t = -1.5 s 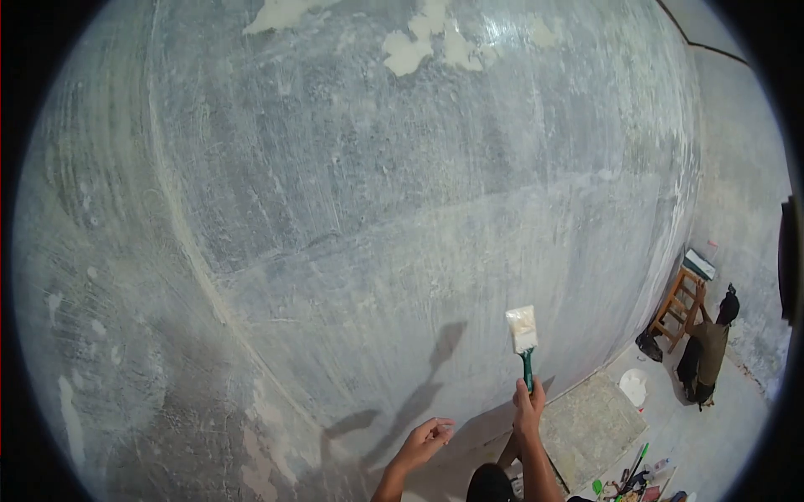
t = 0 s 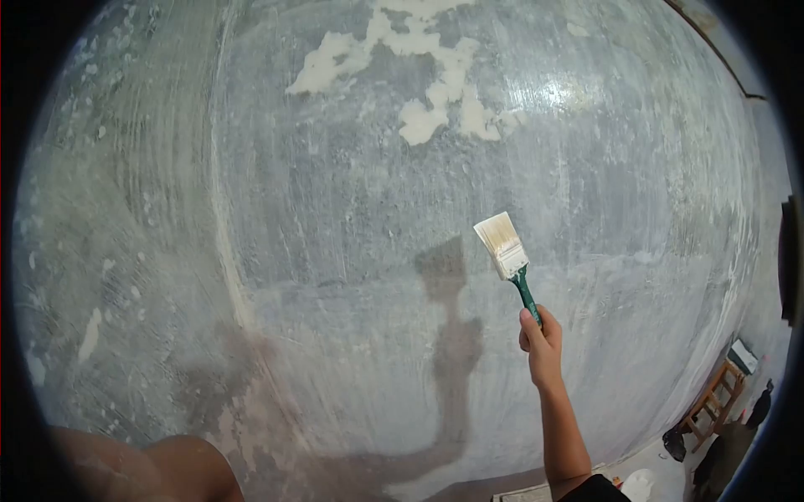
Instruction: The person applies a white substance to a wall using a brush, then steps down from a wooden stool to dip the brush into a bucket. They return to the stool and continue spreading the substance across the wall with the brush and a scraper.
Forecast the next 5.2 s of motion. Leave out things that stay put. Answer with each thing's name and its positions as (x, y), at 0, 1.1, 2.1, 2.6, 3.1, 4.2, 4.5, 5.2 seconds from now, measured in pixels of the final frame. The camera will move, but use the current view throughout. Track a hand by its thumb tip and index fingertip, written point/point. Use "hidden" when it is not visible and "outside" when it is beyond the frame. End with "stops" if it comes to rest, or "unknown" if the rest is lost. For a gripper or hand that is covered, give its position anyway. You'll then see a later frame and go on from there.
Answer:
paintbrush with green handle: (513, 265) (440, 17) (431, 13) (452, 26) outside outside (432, 48) (439, 34)
right hand: (525, 312)/(527, 328) (441, 36)/(452, 58) (443, 13)/(460, 22) (468, 23)/(486, 30) outside outside (456, 40)/(452, 35) (457, 29)/(456, 27)

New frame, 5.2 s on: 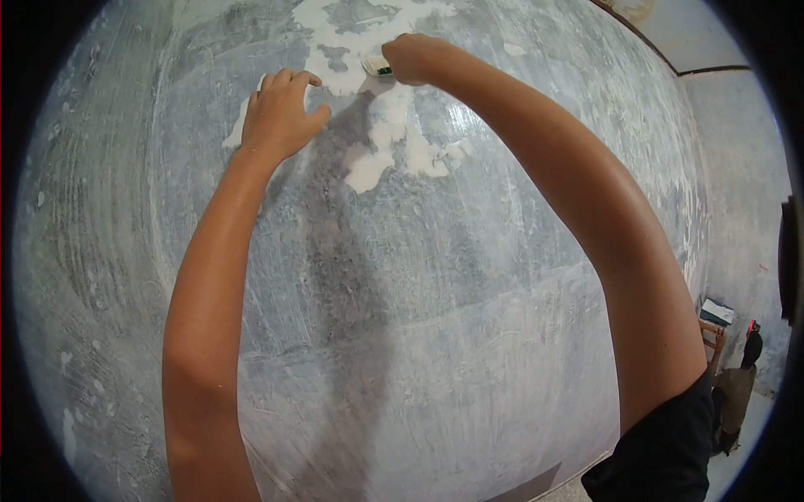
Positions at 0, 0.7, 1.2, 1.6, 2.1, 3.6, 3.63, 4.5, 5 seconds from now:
paintbrush with green handle: (382, 69) (415, 123) (408, 198) (425, 140) (440, 216) (465, 342) (467, 339) (481, 329) (467, 213)
left hand: (318, 106)/(310, 81) (334, 144)/(336, 115) (341, 159)/(343, 127) (341, 164)/(345, 130) (375, 195)/(381, 160) (458, 398)/(476, 356) (461, 392)/(479, 351) (485, 377)/(491, 340) (461, 259)/(472, 218)
right hand: (401, 63)/(399, 60) (450, 109)/(457, 118) (436, 190)/(428, 189) (417, 136)/(464, 132) (463, 235)/(463, 238) (476, 364)/(462, 380) (479, 359)/(463, 374) (486, 356)/(475, 367) (474, 233)/(468, 252)

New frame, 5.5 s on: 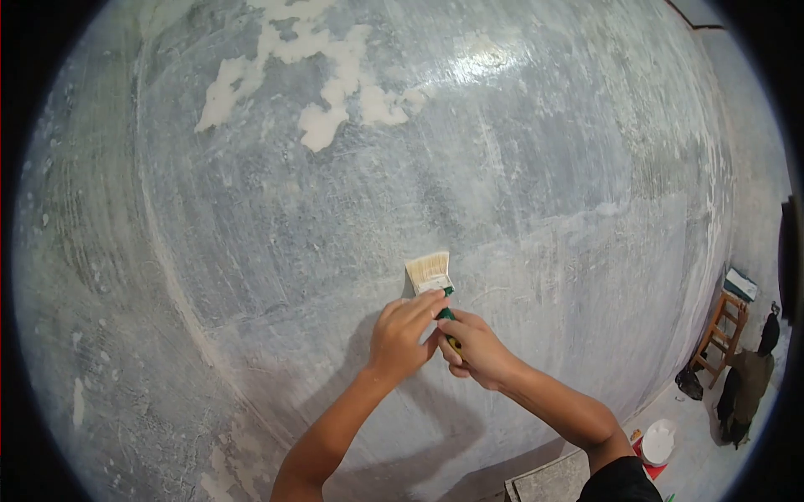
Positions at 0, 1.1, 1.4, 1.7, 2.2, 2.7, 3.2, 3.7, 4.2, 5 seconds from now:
paintbrush with green handle: (436, 286) (419, 211) (436, 292) (447, 221) (447, 226) (468, 265) (451, 279) (486, 439) (529, 497) (653, 410)
left hand: (439, 326)/(446, 301) (426, 260)/(431, 220) (440, 337)/(445, 300) (437, 305)/(443, 250) (455, 293)/(452, 245) (490, 343)/(482, 291) (471, 326)/(466, 282) (483, 470)/(499, 463) outside (659, 414)/(651, 420)
right hand: (441, 320)/(436, 328) (429, 236)/(421, 252) (437, 320)/(435, 331) (458, 278)/(457, 242) (478, 261)/(476, 245) (508, 300)/(505, 284) (481, 316)/(481, 314) (489, 473)/(508, 451) outside (686, 451)/(676, 455)

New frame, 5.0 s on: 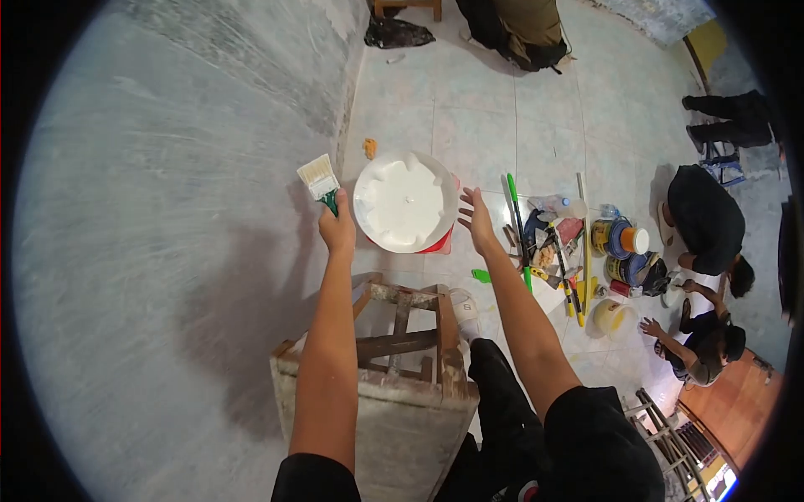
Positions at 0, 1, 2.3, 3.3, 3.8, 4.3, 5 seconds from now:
paintbrush with green handle: (325, 191) (243, 268) outside outside outside outside outside
white bowl of paint: (404, 202) (399, 272) outside outside stops
left hand: (342, 192)/(343, 200) (265, 299)/(296, 297) outside outside outside outside outside
right hand: (475, 188)/(461, 189) (572, 221)/(499, 210) outside outside outside outside outside

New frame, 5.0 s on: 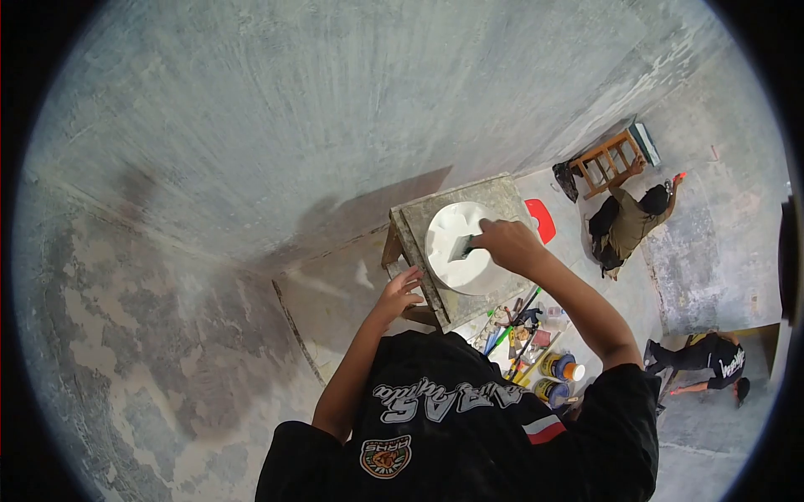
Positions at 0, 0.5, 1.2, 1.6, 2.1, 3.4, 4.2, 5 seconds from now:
paintbrush with green handle: (466, 245) (436, 259) (498, 243) (469, 232) hidden hidden hidden hidden
left hand: (420, 299)/(417, 268) (425, 297)/(421, 262) (365, 309)/(362, 290) (347, 307)/(348, 281) (111, 337)/(84, 286) unknown
right hand: (490, 245)/(486, 246) (456, 258)/(458, 256) (523, 273)/(522, 252) (477, 266)/(468, 258) outside unknown

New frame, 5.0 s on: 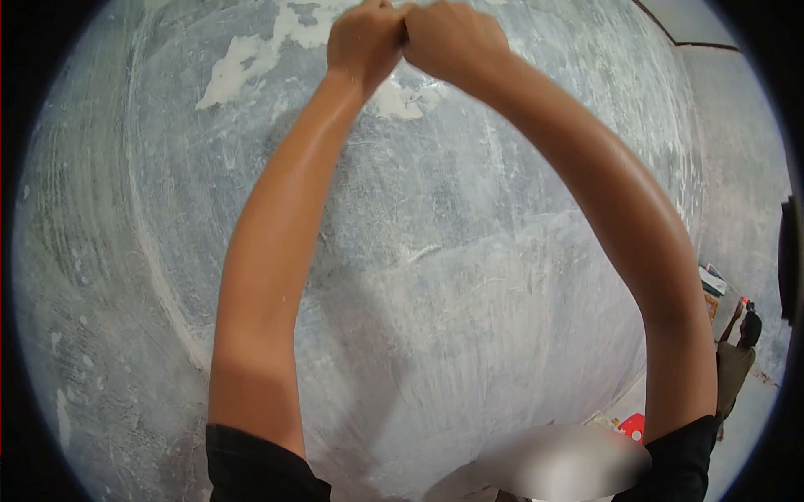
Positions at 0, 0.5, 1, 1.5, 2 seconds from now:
paintbrush with green handle: (411, 112) (410, 54) (455, 231) (420, 31) (397, 36)
left hand: (396, 25)/(391, 24) (418, 60)/(414, 55) (465, 256)/(461, 246) (431, 30)/(429, 22) (398, 55)/(406, 29)
right hand: (427, 32)/(421, 38) (438, 56)/(435, 57) (492, 263)/(489, 260) (454, 42)/(452, 40) (416, 33)/(428, 27)

